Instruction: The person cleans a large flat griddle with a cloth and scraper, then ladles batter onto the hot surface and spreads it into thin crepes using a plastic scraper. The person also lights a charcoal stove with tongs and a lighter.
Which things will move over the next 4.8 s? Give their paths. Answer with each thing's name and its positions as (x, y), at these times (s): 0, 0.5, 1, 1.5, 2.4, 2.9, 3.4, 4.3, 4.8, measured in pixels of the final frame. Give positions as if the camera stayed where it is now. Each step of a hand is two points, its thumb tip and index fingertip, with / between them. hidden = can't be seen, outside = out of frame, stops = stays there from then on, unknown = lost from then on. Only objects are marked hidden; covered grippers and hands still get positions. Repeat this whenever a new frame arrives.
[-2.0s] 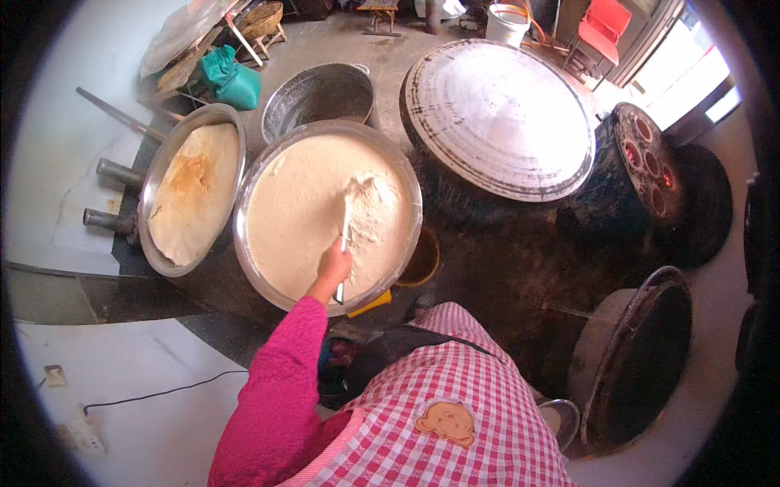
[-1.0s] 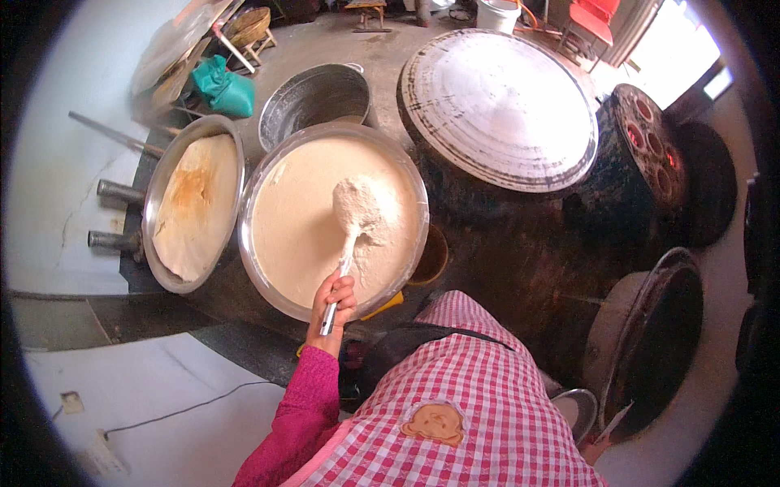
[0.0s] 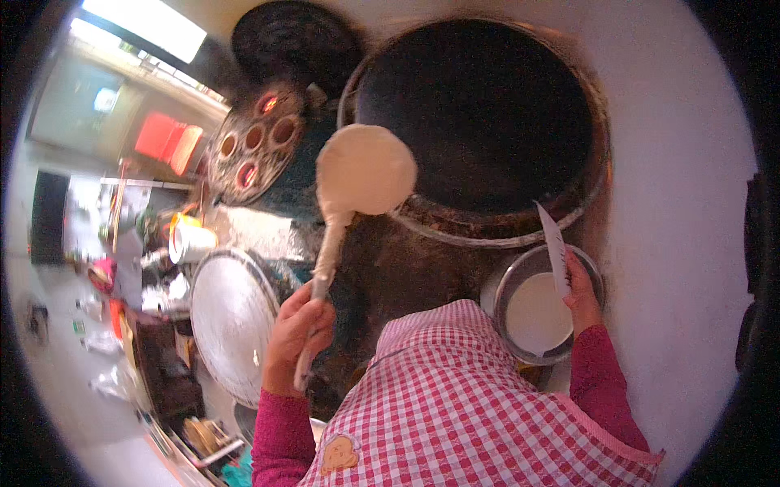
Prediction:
long-handled metal ladle: (333, 234) (434, 157) (447, 150) (226, 272) (285, 432) (285, 432) hidden hidden hidden
white slotted plastic scraper: (553, 247) (560, 268) (560, 240) (454, 153) (480, 164) (491, 181) (558, 152) (546, 146) (573, 158)
left hand: (317, 300)/(328, 279) (403, 234)/(401, 201) (434, 206)/(438, 200) (242, 332)/(247, 348) (344, 427)/(348, 427) (325, 395)/(332, 396) (321, 294)/(316, 292) (327, 290)/(325, 292) (331, 282)/(332, 284)
right hand: (566, 265)/(563, 250) (576, 276)/(571, 263) (577, 245)/(571, 234) (463, 156)/(464, 152) (490, 166)/(492, 160) (504, 186)/(504, 183) (565, 154)/(565, 153) (558, 148)/(562, 148) (587, 154)/(591, 153)

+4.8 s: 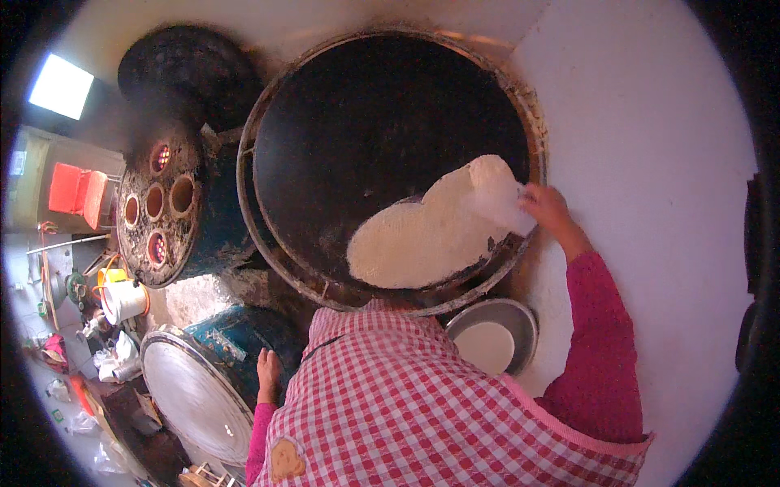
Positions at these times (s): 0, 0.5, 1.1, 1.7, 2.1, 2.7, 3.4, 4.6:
white slotted plastic scraper: (506, 205) (515, 194) (517, 151) (459, 92) (508, 102) (484, 67) (420, 63) (395, 40)
right hand: (523, 202)/(527, 198) (537, 193)/(540, 190) (535, 144)/(539, 139) (482, 96)/(484, 92) (511, 95)/(517, 100) (486, 76)/(489, 82) (414, 56)/(419, 57) (403, 44)/(406, 44)

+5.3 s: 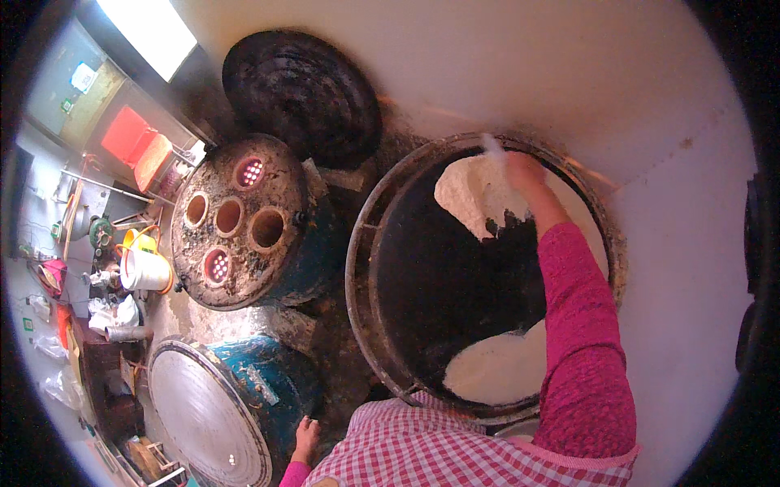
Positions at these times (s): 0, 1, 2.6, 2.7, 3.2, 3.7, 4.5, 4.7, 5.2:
white slotted plastic scraper: (496, 158) (454, 255) (403, 309) (430, 281) (482, 231) (515, 226) (526, 202) (575, 231) (612, 266)
right hand: (508, 165)/(508, 166) (474, 267)/(475, 268) (415, 308)/(416, 300) (445, 277)/(446, 271) (492, 232)/(492, 231) (530, 225)/(529, 225) (536, 198)/(541, 198) (584, 234)/(586, 233) (617, 261)/(618, 260)

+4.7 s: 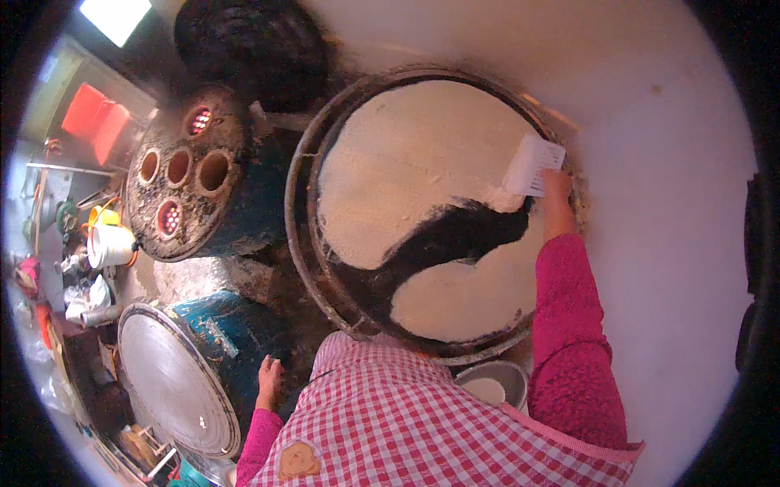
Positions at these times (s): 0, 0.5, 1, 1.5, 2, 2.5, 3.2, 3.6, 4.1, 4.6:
white slotted plastic scraper: (533, 167) (573, 202) (534, 221) (454, 188) (494, 234) (517, 247) (490, 245) (409, 265) (320, 258) (447, 260)
left hand: (278, 361)/(271, 355) (273, 355)/(270, 352) (274, 351)/(275, 350) (267, 362)/(266, 364) (267, 366)/(268, 366) (266, 365)/(267, 361) (265, 372)/(263, 376) (266, 378)/(266, 375) (280, 405)/(275, 396) (299, 433)/(292, 426)
right hand: (543, 170)/(544, 170) (579, 197)/(580, 197) (546, 236)/(548, 234) (468, 212)/(466, 212) (502, 244)/(504, 245) (510, 264)/(514, 262) (491, 266)/(494, 264) (428, 281)/(430, 279) (353, 259)/(353, 257) (462, 256)/(460, 251)

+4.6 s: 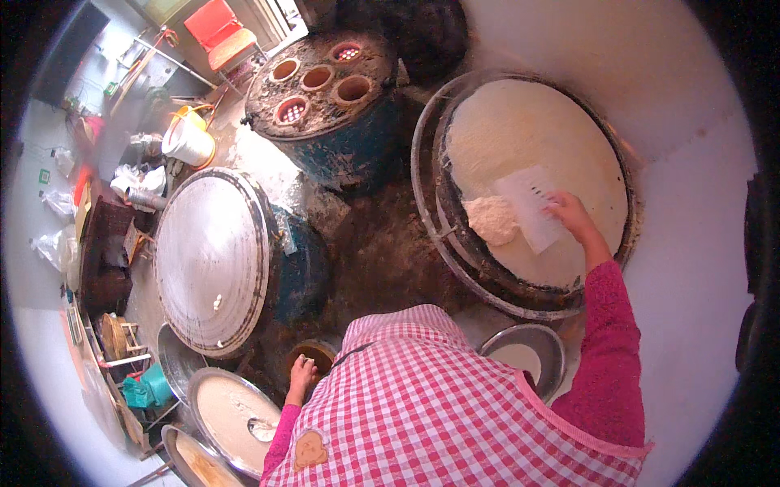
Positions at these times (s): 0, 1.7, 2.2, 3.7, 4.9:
white slotted plastic scraper: (533, 208) (514, 202) (536, 189) (579, 347) (563, 302)
left hand: (311, 359)/(305, 352) (318, 401)/(314, 399) (299, 373)/(300, 377) (474, 353)/(492, 340) (491, 370)/(489, 371)
right hand: (546, 206)/(544, 204) (528, 207)/(526, 201) (545, 201)/(548, 197) (579, 366)/(578, 363) (552, 320)/(557, 306)

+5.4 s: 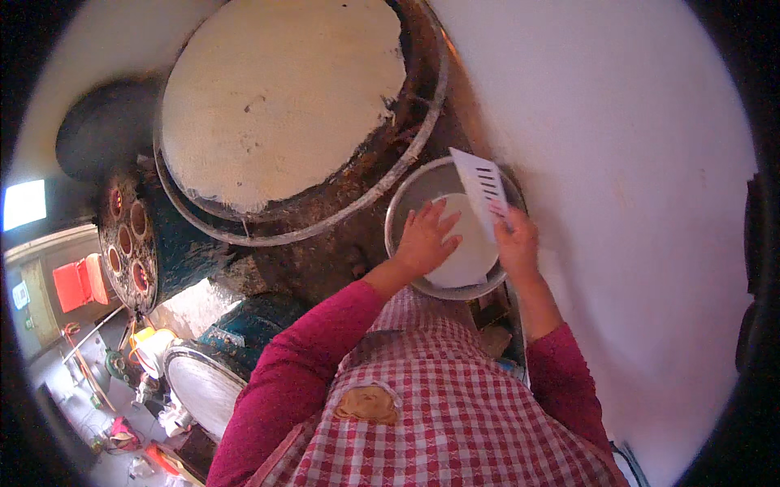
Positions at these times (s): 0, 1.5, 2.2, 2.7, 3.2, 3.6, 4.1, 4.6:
white slotted plastic scraper: (480, 192) (454, 239) (462, 219) (454, 265) (488, 216) (472, 189) (491, 189) hidden
white slotted plastic scraper: hidden (389, 210) (413, 226) (415, 260) (418, 263) (436, 258) (455, 235) (483, 228)
left hand: (458, 242)/(456, 216) (384, 227)/(387, 211) (399, 251)/(408, 237) (395, 265)/(415, 254) (396, 270)/(415, 258) (429, 271)/(441, 258) (457, 227)/(462, 230) (449, 240)/(442, 221)
right hand: (500, 220)/(496, 203) (474, 269)/(470, 253) (480, 239)/(482, 229) (489, 275)/(482, 265) (512, 242)/(514, 231) (489, 218)/(492, 192) (466, 251)/(462, 225) (496, 229)/(481, 214)

